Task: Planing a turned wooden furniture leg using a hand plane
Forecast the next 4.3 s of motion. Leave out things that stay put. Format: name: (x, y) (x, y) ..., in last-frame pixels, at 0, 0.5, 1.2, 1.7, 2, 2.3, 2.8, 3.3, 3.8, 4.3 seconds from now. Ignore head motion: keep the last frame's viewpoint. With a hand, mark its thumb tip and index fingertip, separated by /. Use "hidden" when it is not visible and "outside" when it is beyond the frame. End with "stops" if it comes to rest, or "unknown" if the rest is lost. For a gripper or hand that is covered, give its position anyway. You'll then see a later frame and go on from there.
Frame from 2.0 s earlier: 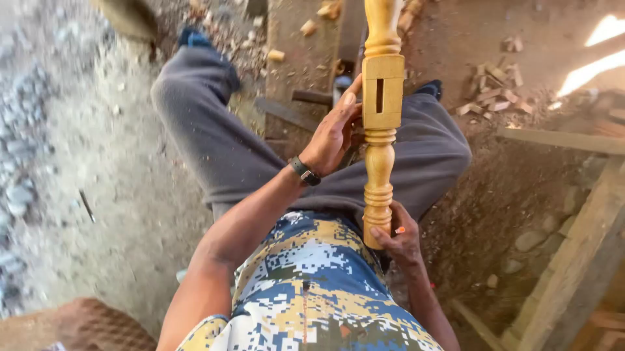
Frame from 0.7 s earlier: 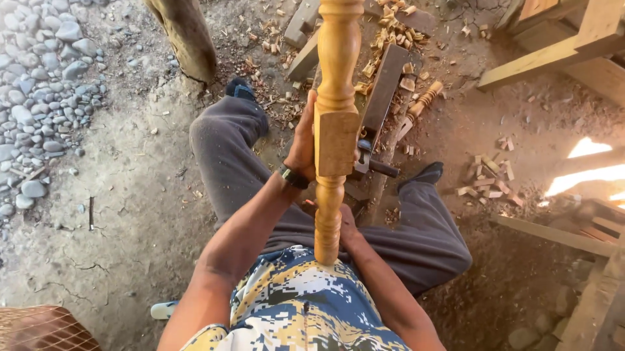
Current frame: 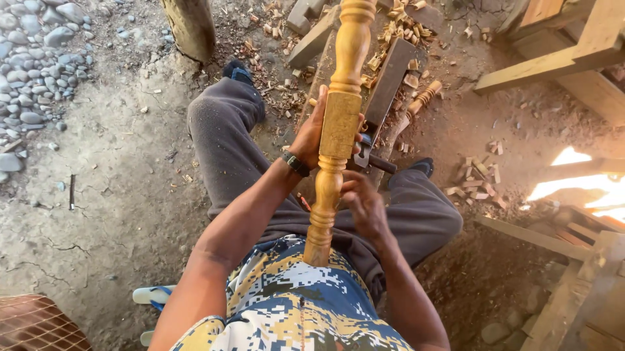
long turned wooden leg: (341, 122) (347, 105) (280, 93) (363, 85) (329, 81) (355, 93) (357, 81) (347, 85) (347, 85) (352, 89)
wooden hand plane: (384, 96) (384, 96) (384, 94) (505, 185) (514, 183) (506, 167) (488, 152) (436, 112) (463, 170) (399, 104)
dark metal try square: (339, 180) (339, 180) (339, 180) (339, 180) (339, 180) (339, 180) (339, 180) (333, 174) (324, 202) (336, 188)
left hand: (320, 87)/(359, 110) (321, 98)/(346, 92) (294, 118)/(275, 97) (367, 110)/(354, 81) (335, 104)/(322, 76) (357, 122)/(344, 88) (362, 108)/(348, 72) (286, 166)/(309, 143) (291, 201)/(302, 191) (319, 194)/(320, 161)
right hand: (341, 196)/(340, 172) (316, 185)/(351, 161) (350, 172)/(367, 136) (409, 225)/(452, 215) (415, 219)/(458, 209) (410, 214)/(448, 202) (400, 213)/(436, 198) (386, 183)/(408, 161) (380, 227)/(421, 209) (362, 185)/(380, 152)

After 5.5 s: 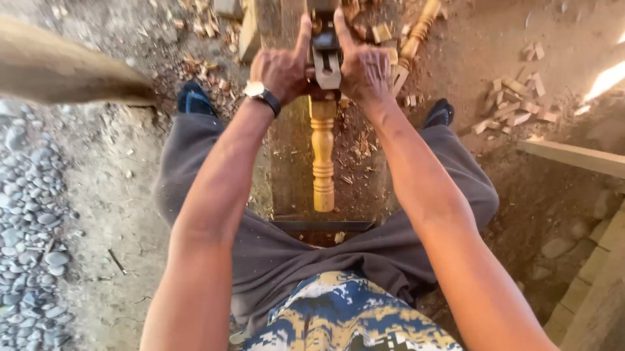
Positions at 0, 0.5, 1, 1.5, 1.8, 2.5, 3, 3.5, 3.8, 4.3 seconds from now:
wooden hand plane: (323, 18) (320, 78) (324, 28) (324, 77) (326, 57) (324, 36) (319, 72) (316, 21) (316, 37) (327, 48)
left hand: (315, 66)/(304, 15) (313, 134)/(305, 95) (317, 73)/(304, 30) (313, 135)/(311, 103) (310, 84)/(308, 47) (312, 79)/(309, 40) (314, 129)/(305, 87) (305, 66)/(299, 30) (309, 97)/(302, 55) (329, 71)/(311, 54)
right hand: (310, 64)/(344, 10) (317, 126)/(340, 89) (317, 68)/(336, 24) (339, 121)/(344, 92) (327, 74)/(345, 41) (320, 76)/(330, 41) (311, 122)/(339, 79) (311, 65)/(323, 26) (322, 80)/(338, 43) unknown

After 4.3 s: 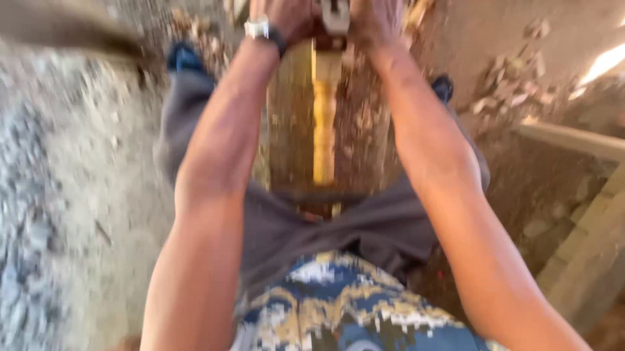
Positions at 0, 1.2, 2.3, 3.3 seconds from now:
long turned wooden leg: (326, 64) (326, 64) (326, 64) (332, 155)
wooden hand plane: (333, 15) outside outside (389, 82)
left hand: (334, 41)/(316, 22) (305, 37)/outside (321, 26)/outside (279, 216)/(265, 191)

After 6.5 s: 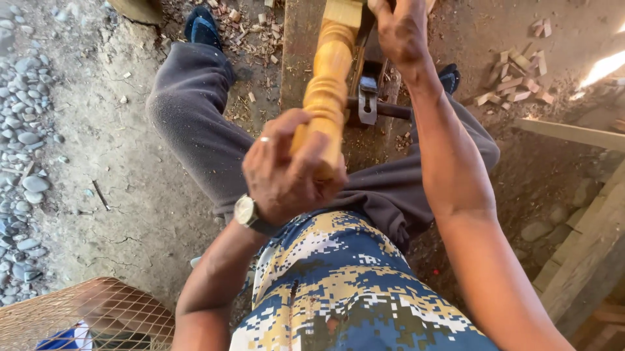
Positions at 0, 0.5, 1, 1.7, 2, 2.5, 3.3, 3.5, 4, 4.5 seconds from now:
long turned wooden leg: (343, 14) (292, 7) (318, 42) (369, 21) (357, 7) (357, 7) (357, 7) (357, 7) (357, 7) (362, 34)
wooden hand plane: (372, 54) (372, 54) (384, 39) (499, 99) (393, 49) (330, 22) outside outside (506, 70) (511, 104)
dark metal try square: hidden (365, 133) (329, 154) stops
left hand: (340, 148)/(316, 131) (226, 136)/(214, 100) (259, 150)/(244, 119) (357, 111)/(331, 85) (291, 113)/(288, 75) (311, 91)/(313, 52) (316, 20)/outside outside (297, 9)/outside (346, 43)/(316, 1)
right hand: (374, 2)/outside (415, 136)/(410, 126) (358, 129)/(371, 78) (405, 188)/(440, 150) (362, 149)/(375, 101) (326, 82)/(345, 47) (335, 0)/outside outside (442, 144)/(475, 115) (436, 167)/(473, 143)

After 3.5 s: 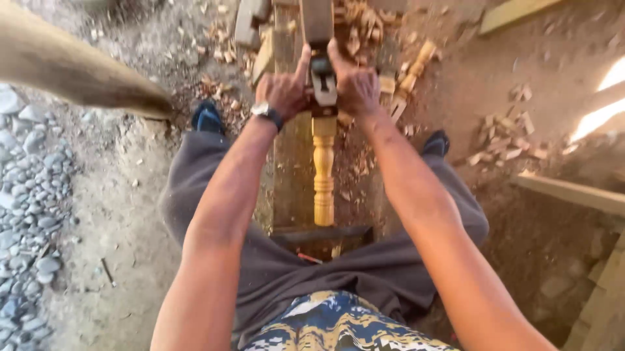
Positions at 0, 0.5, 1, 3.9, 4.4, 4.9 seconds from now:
long turned wooden leg: (324, 125) (324, 125) (343, 134) (326, 167) stops
wooden hand plane: (318, 41) (484, 149) (496, 177) (325, 139) (327, 148) (329, 156)
left hand: (314, 85)/(304, 46) (294, 100)/(294, 81) (338, 124)/(310, 94) unknown
right hand: (318, 76)/(334, 44) (437, 211)/(465, 183) (435, 233)/(469, 208) (314, 163)/(341, 121) unknown

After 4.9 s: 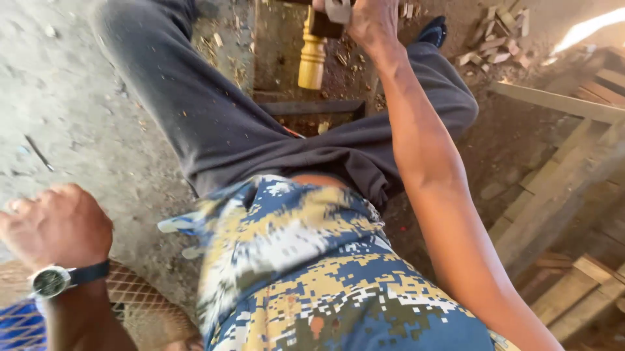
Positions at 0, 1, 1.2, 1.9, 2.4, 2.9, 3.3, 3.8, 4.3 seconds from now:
wooden hand plane: (332, 12) outside outside outside outside outside outside outside outside
left hand: (112, 202)/(102, 201) outside outside outside outside outside outside outside (306, 9)/outside
right hand: (321, 11)/outside outside outside outside outside outside outside outside (324, 4)/outside

